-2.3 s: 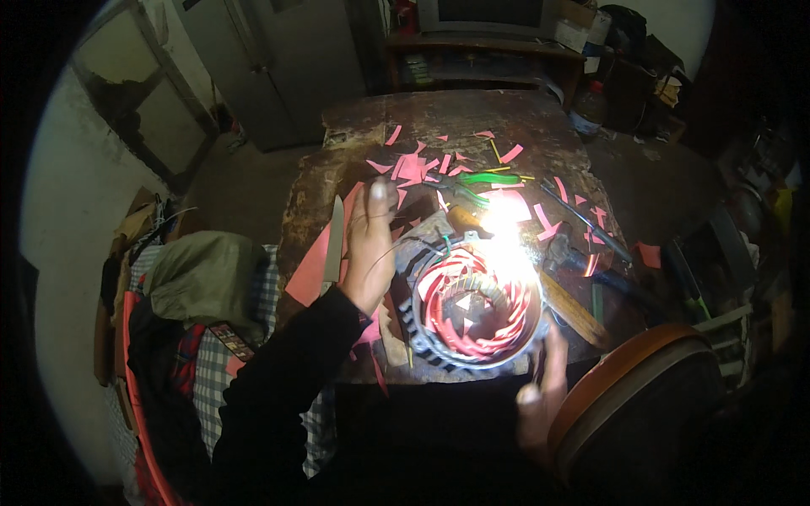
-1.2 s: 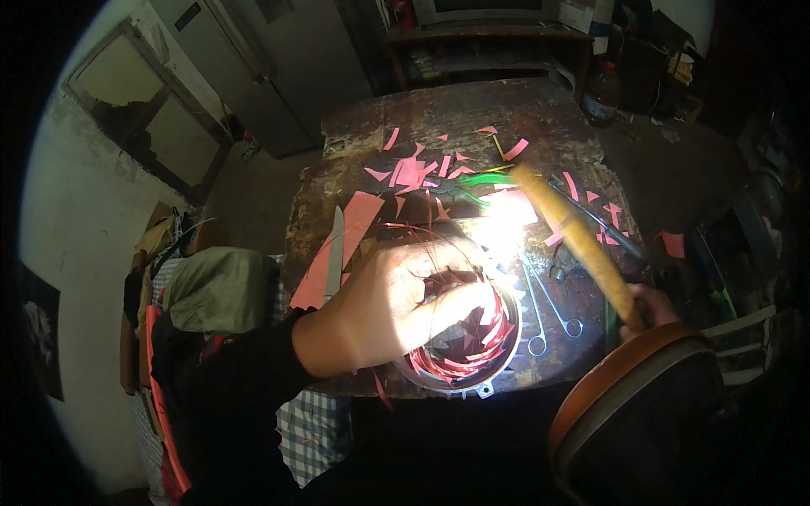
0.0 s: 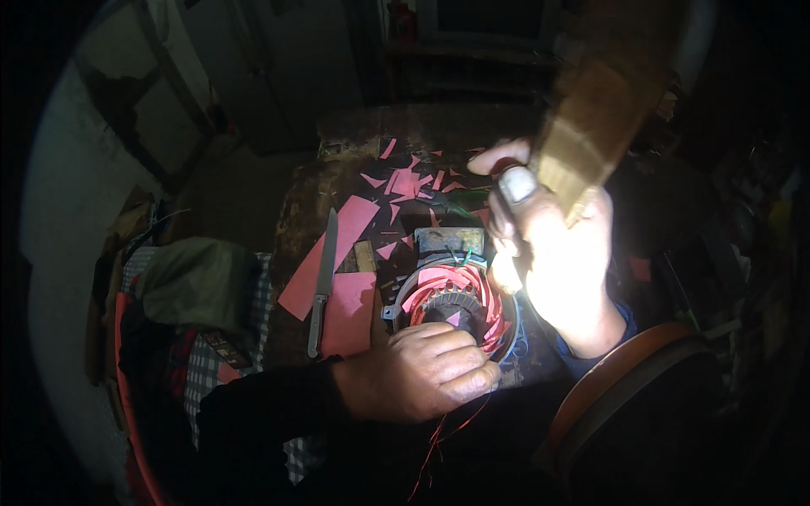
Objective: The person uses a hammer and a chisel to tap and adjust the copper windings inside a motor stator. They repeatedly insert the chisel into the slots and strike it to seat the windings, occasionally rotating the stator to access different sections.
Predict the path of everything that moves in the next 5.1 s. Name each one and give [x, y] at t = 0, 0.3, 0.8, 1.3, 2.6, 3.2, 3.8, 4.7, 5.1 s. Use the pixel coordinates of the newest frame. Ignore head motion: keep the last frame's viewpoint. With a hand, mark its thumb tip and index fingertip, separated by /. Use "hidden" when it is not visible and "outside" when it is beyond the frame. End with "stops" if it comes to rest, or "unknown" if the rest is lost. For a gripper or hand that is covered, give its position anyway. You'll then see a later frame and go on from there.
motor stator with copper windings and pink insulation: [452, 310] [447, 310] [450, 322] [451, 316] [439, 324] [448, 318] [451, 309] [468, 319] [471, 327]
flat wooden chisel stick: [576, 158] [604, 186] [574, 161] [605, 161] [363, 195] [592, 174] [593, 182] [610, 254] [574, 259]
left hand: [473, 384]/[490, 367] [471, 391]/[492, 353] [470, 295]/[469, 249] [471, 301]/[471, 260] [467, 294]/[468, 244] [479, 292]/[481, 264] [475, 291]/[482, 249] [450, 266]/[475, 245] [437, 273]/[444, 263]
right hand: [513, 183]/[485, 172] [550, 180]/[511, 168] [510, 165]/[476, 172] [552, 168]/[501, 154] [388, 293]/[398, 277] [485, 203]/[468, 220] [509, 192]/[487, 224] [732, 202]/[672, 158] [688, 197]/[639, 172]

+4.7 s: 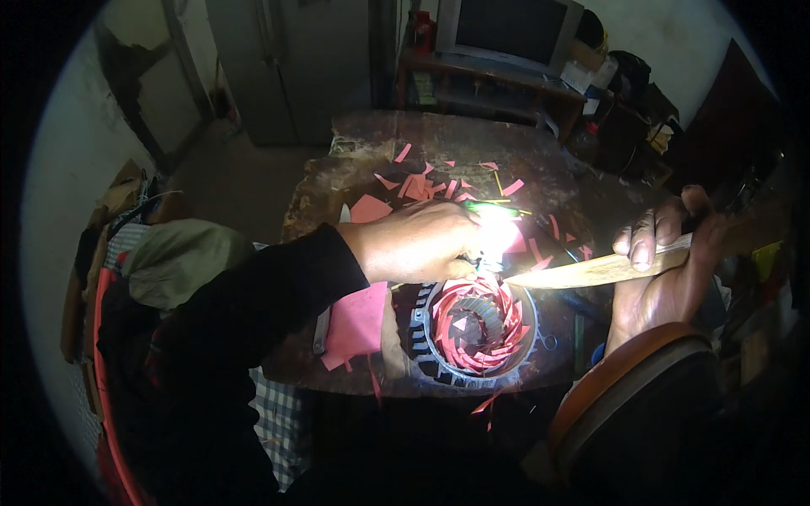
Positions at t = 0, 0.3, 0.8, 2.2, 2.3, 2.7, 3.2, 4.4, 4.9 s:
flat wooden chisel stick: [626, 266] [597, 270] [598, 270] [564, 209] [562, 218] [539, 166] [585, 289] [589, 173] [604, 286]
left hand: [471, 270]/[495, 253] [461, 276]/[467, 267] [478, 292]/[475, 282] [486, 254]/[483, 252] [488, 256]/[484, 255] [473, 306]/[467, 232] [477, 289]/[479, 250] [491, 290]/[487, 251] [493, 284]/[491, 249]
right hand: [724, 230]/[680, 193] [690, 225]/[653, 201] [704, 238]/[658, 214] [579, 163]/[539, 187] [575, 172]/[534, 198] [502, 143]/[493, 179] [581, 264]/[558, 261] [567, 157]/[550, 180] [572, 247]/[575, 237]

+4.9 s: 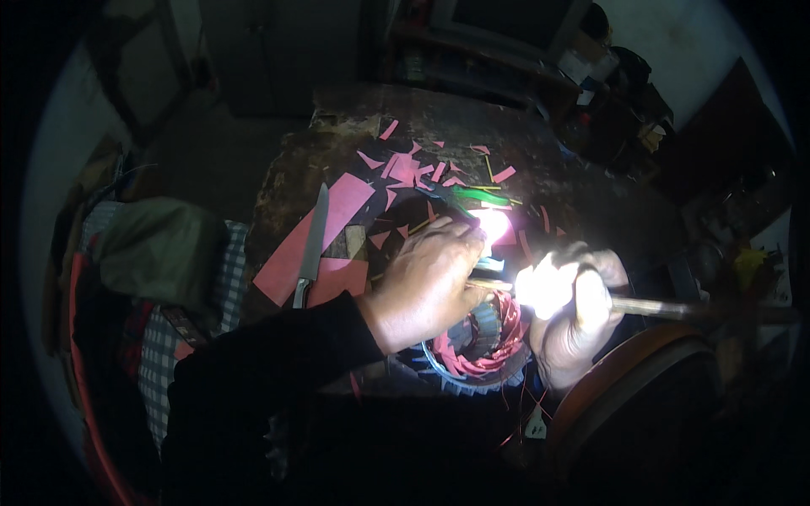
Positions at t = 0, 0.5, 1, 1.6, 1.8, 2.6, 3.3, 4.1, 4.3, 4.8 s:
motor stator with copper windings and pink insulation: [471, 334] [467, 336] [466, 332] [468, 331] [468, 325] [481, 326] [514, 350] [465, 329] [460, 339] [461, 347]
flat wooden chisel stick: [610, 304] [591, 346] [632, 273] [601, 355] [648, 313] [536, 242] [510, 271] [470, 200] stops
left hand: [484, 282]/[484, 244] [479, 282]/[480, 246] [486, 290]/[486, 246] [483, 289]/[486, 247] [480, 291]/[489, 245] [501, 363]/[505, 329] [510, 233]/[505, 237] [520, 291]/[518, 282] [522, 295]/[510, 287] [518, 306]/[503, 290]
right hand: [581, 258]/[584, 247] [553, 306]/[560, 296] [614, 269]/[600, 259] [598, 352]/[580, 331] [686, 318]/[652, 308] [544, 297]/[556, 270] [545, 275]/[551, 255] [510, 312]/[528, 300] [513, 318]/[528, 307] [526, 319]/[538, 311]

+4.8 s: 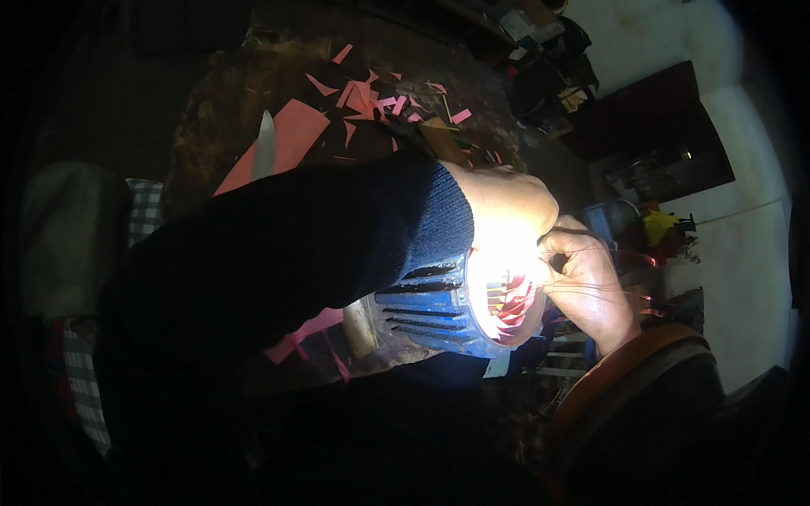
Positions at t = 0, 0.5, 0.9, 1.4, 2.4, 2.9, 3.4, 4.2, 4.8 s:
motor stator with copper windings and pink insulation: [458, 304] [460, 305] [459, 296] [459, 300] [457, 308] [457, 302] [492, 281] [479, 280] [496, 284]
left hand: [516, 256]/[498, 240] [528, 244]/[504, 233] [503, 228]/[497, 226] [494, 230]/[498, 223] [518, 258]/[508, 245] [503, 256]/[489, 242] [492, 232]/[517, 217] [443, 185]/[461, 153] [473, 194]/[460, 163]
right hand: [524, 269]/[536, 261] [519, 252]/[537, 243] [512, 246]/[521, 230] [506, 242]/[511, 224] [525, 261]/[532, 250] [521, 250]/[531, 247] [551, 325]/[549, 328] [541, 336]/[540, 339] [528, 340]/[534, 342]

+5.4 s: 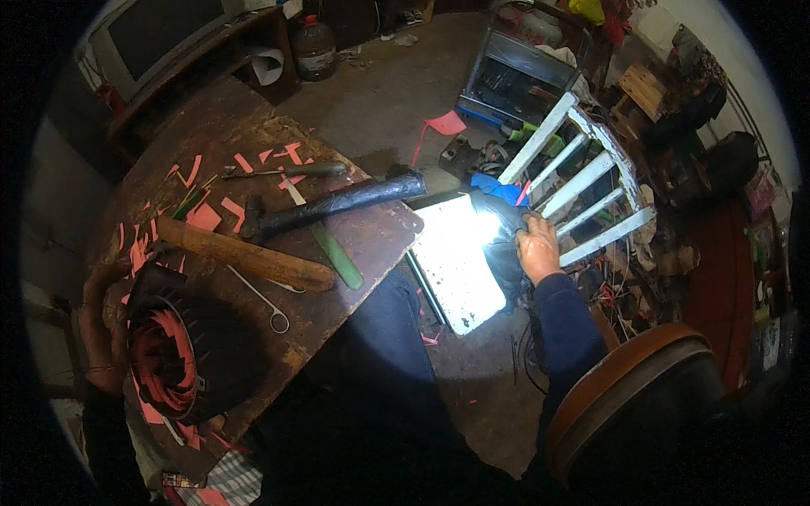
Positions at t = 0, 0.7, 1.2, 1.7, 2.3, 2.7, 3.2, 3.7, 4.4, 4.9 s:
black waist bag with straps: [505, 248] [508, 249] [508, 249] [496, 242] [506, 249] [515, 255] [498, 275] [489, 265] [500, 282] [510, 290]
left hand: [119, 304]/[113, 267] [62, 360]/[43, 307] outside [524, 290]/[535, 270] [493, 237]/[501, 215] [494, 229]/[496, 225] [462, 265]/[466, 251] [467, 265]/[471, 256] [476, 272]/[479, 267] [494, 286]/[500, 281]
right hand: [522, 239]/[520, 233] [547, 208]/[547, 197] [548, 255]/[547, 250] [497, 303]/[510, 298] [507, 302]/[511, 299] [524, 300]/[522, 309] [521, 310]/[527, 308] [478, 275]/[488, 271] [521, 284]/[526, 289] [532, 292]/[533, 291]

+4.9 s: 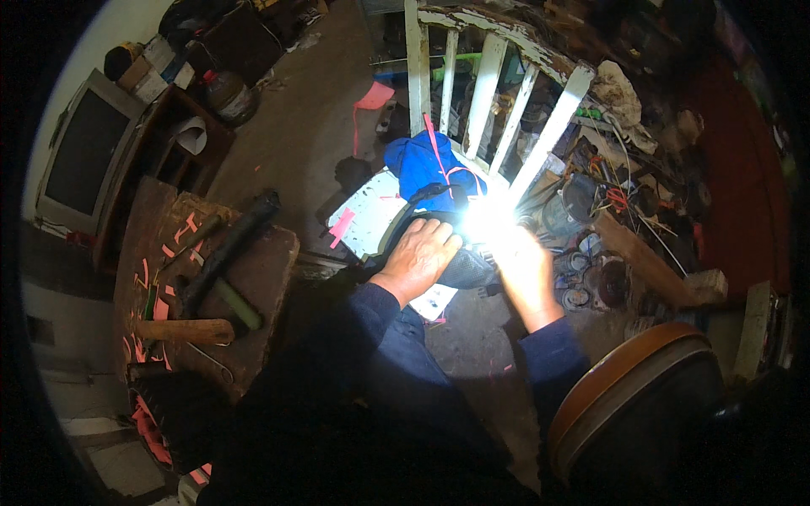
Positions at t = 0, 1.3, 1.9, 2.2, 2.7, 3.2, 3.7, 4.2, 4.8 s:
black waist bag with straps: [458, 253] [457, 259] [455, 259] [454, 256] [429, 252] [434, 261] [462, 313] [445, 324] [446, 321]
left hand: [448, 251]/[454, 243] [445, 254]/[443, 249] [447, 257]/[447, 251] [445, 256]/[442, 247] [384, 247]/[373, 245] [323, 175]/[328, 191] [213, 185]/[237, 172] [246, 244]/[270, 220] [195, 243]/[236, 239]
right hand: [492, 244]/[495, 240] [499, 243]/[502, 243] [474, 258]/[476, 254] [493, 249]/[497, 242] [499, 293]/[507, 282] [511, 312]/[510, 293] [570, 330]/[549, 305] [548, 323]/[537, 307] [576, 289]/[558, 280]

